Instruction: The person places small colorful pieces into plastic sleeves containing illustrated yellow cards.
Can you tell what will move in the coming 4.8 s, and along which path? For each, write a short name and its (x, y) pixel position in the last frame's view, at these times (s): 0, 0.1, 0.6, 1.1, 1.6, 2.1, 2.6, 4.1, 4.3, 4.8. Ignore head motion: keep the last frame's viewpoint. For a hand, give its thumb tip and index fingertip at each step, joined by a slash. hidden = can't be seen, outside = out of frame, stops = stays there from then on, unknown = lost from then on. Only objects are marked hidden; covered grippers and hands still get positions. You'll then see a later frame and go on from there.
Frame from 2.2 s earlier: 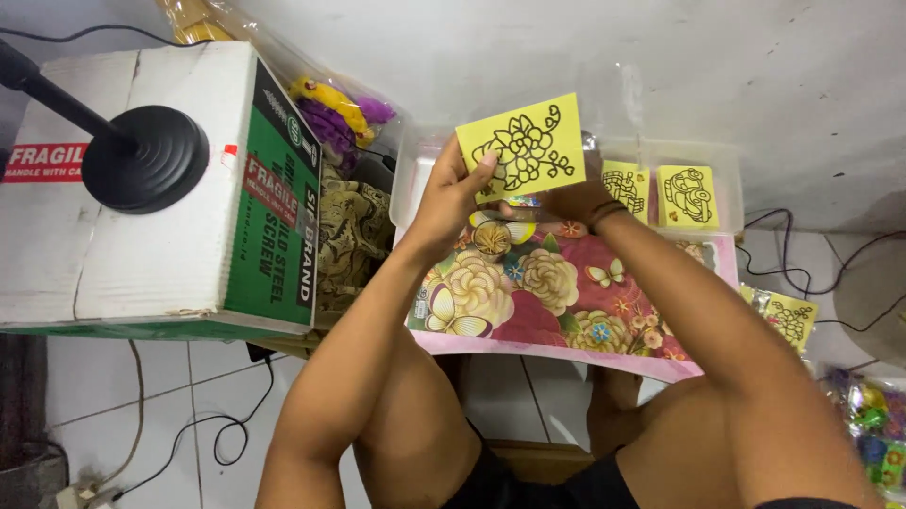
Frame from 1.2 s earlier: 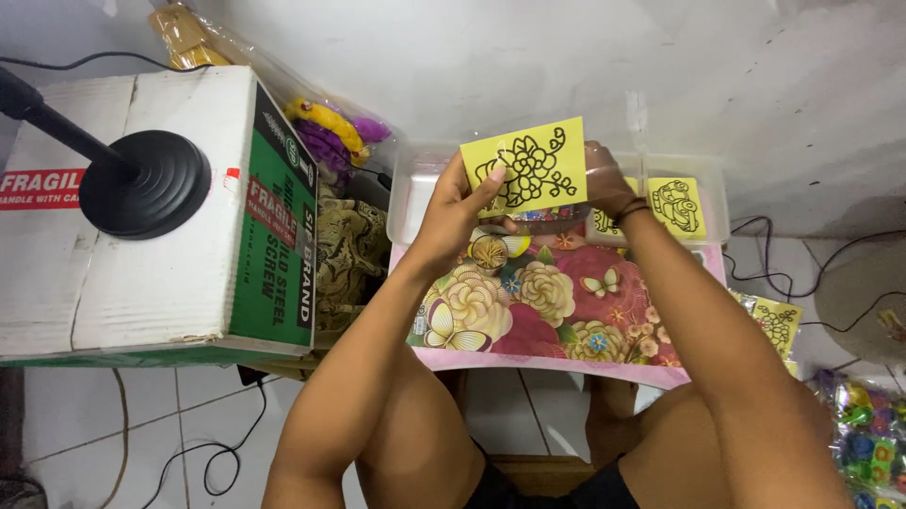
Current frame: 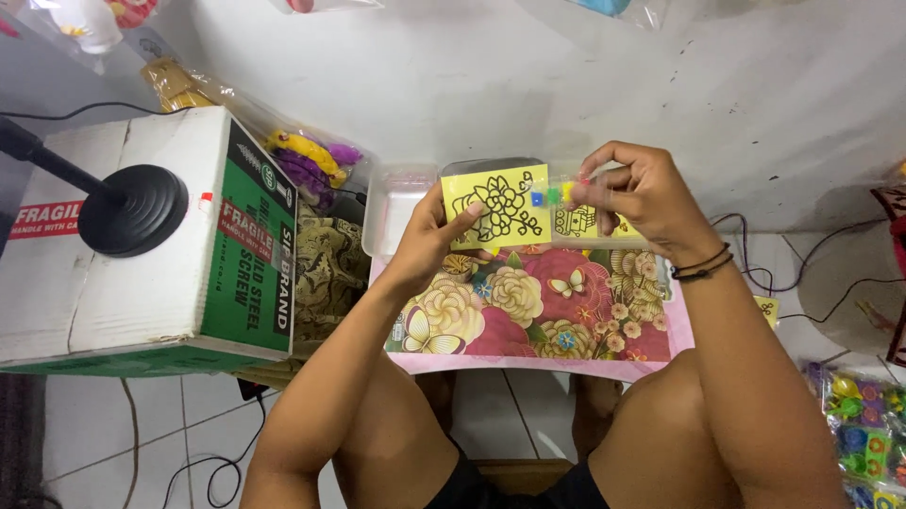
yellow flower card in clear sleeve: (497, 208) (501, 207) (509, 214) (528, 225) (523, 233) (523, 232) (524, 230) (482, 196) stops
strip of small colorful pieces: (559, 194) (555, 192) (543, 200) (537, 215) (528, 220) (509, 212) (506, 207) (462, 175) stops
left hand: (475, 205)/(477, 188) (478, 205)/(481, 189) (489, 215)/(491, 199) (511, 233)/(511, 213) (502, 229)/(507, 218) (491, 225)/(500, 228) (485, 216)/(498, 217) (450, 187)/(470, 184) stops
right hand: (575, 192)/(579, 180) (569, 193)/(577, 181) (555, 196)/(577, 160) (546, 210)/(563, 211) (553, 220)/(546, 213) (534, 209)/(545, 212) (530, 207)/(531, 203) (497, 276)/(467, 255) (492, 273)/(466, 258) (487, 275)/(468, 263)

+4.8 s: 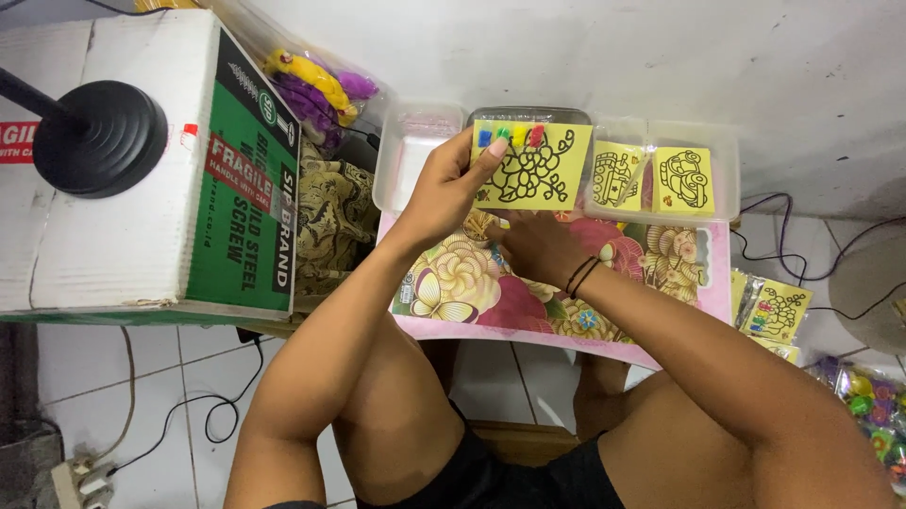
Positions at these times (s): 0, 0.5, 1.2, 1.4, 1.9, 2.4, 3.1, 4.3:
yellow flower card in clear sleeve: (531, 165) (533, 166) (511, 149) (508, 148) (523, 162) (564, 191) (555, 188) (551, 179)
strip of small colorful pieces: (511, 137) (514, 139) (489, 121) (485, 120) (498, 133) (538, 164) (529, 161) (526, 157)
thin wooden stick: hidden hidden (596, 150) (611, 140) (617, 163) (610, 182) hidden hidden
left hand: (492, 151)/(512, 151) (497, 150)/(515, 153) (469, 131)/(490, 137) (468, 128)/(485, 136) (481, 139)/(503, 141) (522, 168)/(538, 174) (544, 206)/(535, 174) (543, 197)/(532, 169)
right hand: (507, 244)/(487, 228) (513, 230)/(490, 221) (581, 147)/(585, 138) (645, 129)/(647, 122) (653, 152)/(651, 138) (612, 203)/(614, 184) (637, 180)/(616, 186) (662, 160)/(605, 180)

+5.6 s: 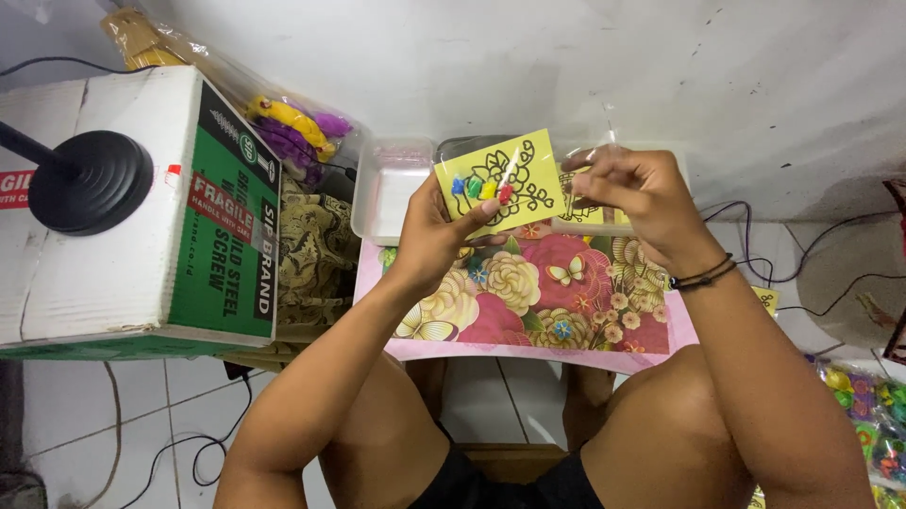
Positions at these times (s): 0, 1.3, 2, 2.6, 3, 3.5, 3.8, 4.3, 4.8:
yellow flower card in clear sleeve: (501, 185) (548, 203) (528, 224) (526, 202) (531, 228) (540, 232) (535, 227) (530, 215) (534, 215)
strip of small colorful pieces: (483, 189) (546, 225) (534, 244) (536, 245) (537, 246) (545, 252) (537, 246) (534, 234) (538, 235)
left hand: (495, 200)/(480, 182) (486, 193)/(444, 141) (480, 186)/(464, 159) (488, 189)/(488, 180) (483, 190)/(483, 188) (497, 212)/(491, 162) (489, 206)/(497, 200) (489, 215)/(500, 189) (479, 222)/(497, 191)
right hand: (575, 178)/(583, 192) (585, 173)/(592, 187) (568, 192)/(590, 158) (564, 188)/(561, 174) (570, 186)/(561, 175) (575, 184)/(567, 174) (573, 186)/(567, 161) (567, 195)/(558, 188) (567, 193)/(556, 185)

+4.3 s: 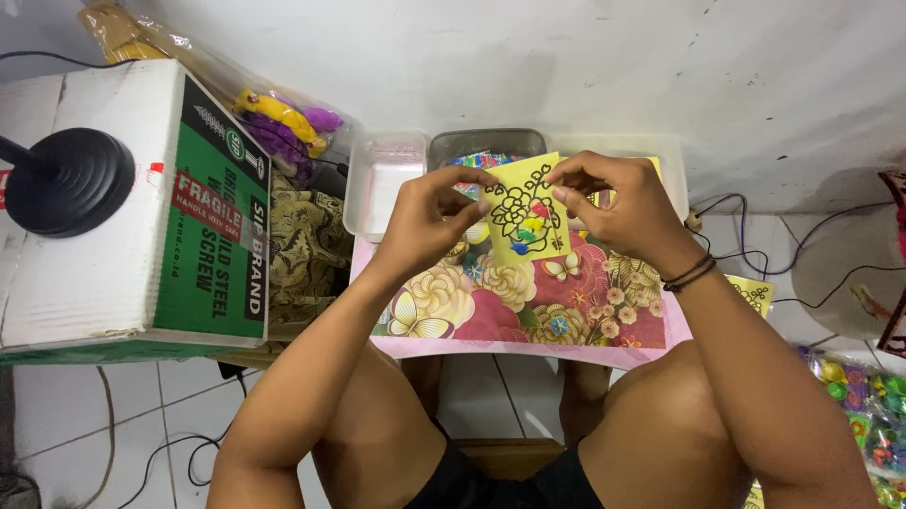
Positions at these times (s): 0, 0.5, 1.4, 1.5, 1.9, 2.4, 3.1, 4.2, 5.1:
yellow flower card in clear sleeve: (525, 209) (529, 209) (521, 209) (525, 206) (566, 188) (620, 190) (668, 206) (778, 423) (736, 296)
strip of small colorful pieces: (529, 229) (533, 230) (525, 227) (531, 226) (569, 206) (623, 204) (665, 221) (744, 421) (702, 294)
left hand: (483, 209)/(494, 183) (473, 216)/(491, 185) (467, 221)/(486, 168) (461, 223)/(477, 157) (478, 257)/(469, 197) (473, 280)/(473, 255) (482, 277)/(479, 254) (452, 283)/(453, 261) (440, 282)/(443, 260)
right hand: (562, 189)/(553, 181) (563, 186)/(551, 179) (558, 195)/(545, 176) (560, 193)/(549, 173) (599, 175)/(588, 156) (650, 169)/(631, 157) (697, 192)/(692, 179) (797, 443)/(801, 430) (708, 291)/(724, 289)

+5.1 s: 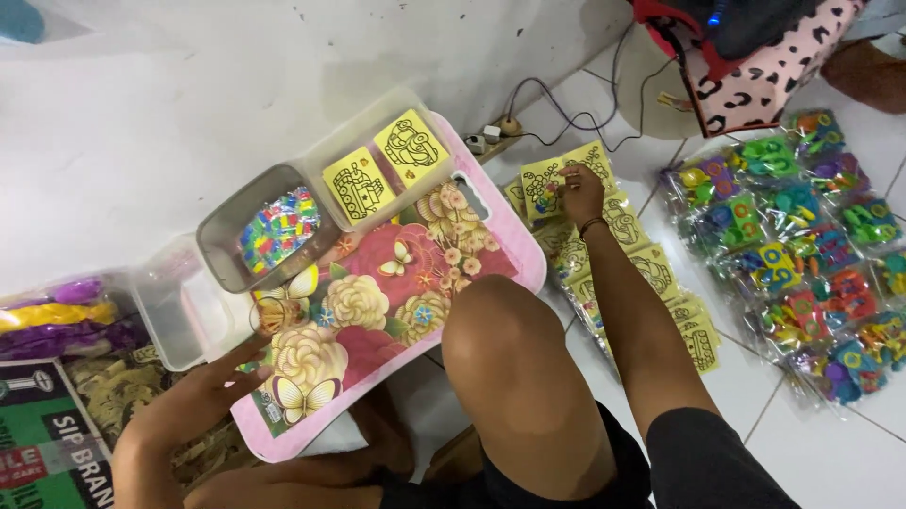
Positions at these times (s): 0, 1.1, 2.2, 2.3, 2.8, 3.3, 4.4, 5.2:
yellow flower card in clear sleeve: (563, 181) (545, 190) stops
empty clear plastic sleeve: hidden hidden (219, 269) (219, 269) (196, 283) (80, 281) (182, 274) (215, 293)
left hand: (260, 376)/(265, 346) (265, 363)/(262, 335) (227, 372)/(220, 351) (230, 372)/(219, 356) (247, 364)/(242, 353) (225, 350)/(194, 292) (173, 310)/(185, 324) (225, 360)/(226, 352)
right hand: (549, 187)/(559, 176) (489, 85)/(475, 64) (254, 297)/(238, 287) (255, 301)/(239, 285) (206, 287)/(198, 285) (70, 278)/(85, 273) (196, 285)/(191, 280) (189, 271)/(184, 268)

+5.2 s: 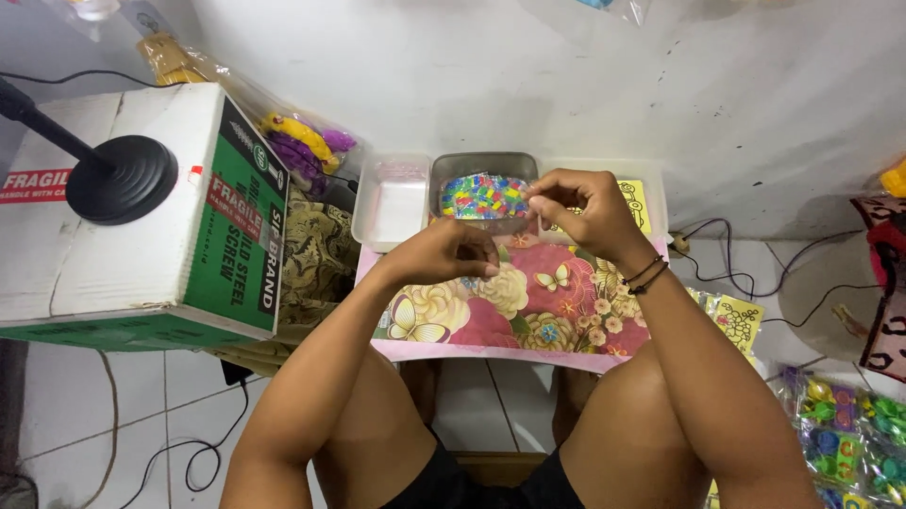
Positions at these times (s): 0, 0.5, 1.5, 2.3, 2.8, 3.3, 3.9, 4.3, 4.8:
empty clear plastic sleeve: (510, 226) (507, 234) (499, 235) (493, 253) (496, 262) (488, 266) (505, 241) (510, 240) (519, 240)
left hand: (490, 275)/(488, 270) (482, 285)/(469, 270) (480, 260)/(466, 253) (492, 260)/(498, 235) (498, 284)/(519, 242) (493, 286)/(524, 234) (485, 268)/(504, 220) (488, 264)/(506, 220) (494, 263)/(511, 220)
right hand: (535, 204)/(528, 199) (544, 205)/(530, 200) (533, 211)/(519, 209) (504, 261)/(493, 251) (490, 287)/(496, 279) (482, 288)/(490, 267) (587, 182)/(577, 195) (616, 220)/(613, 210) (580, 216)/(605, 205)

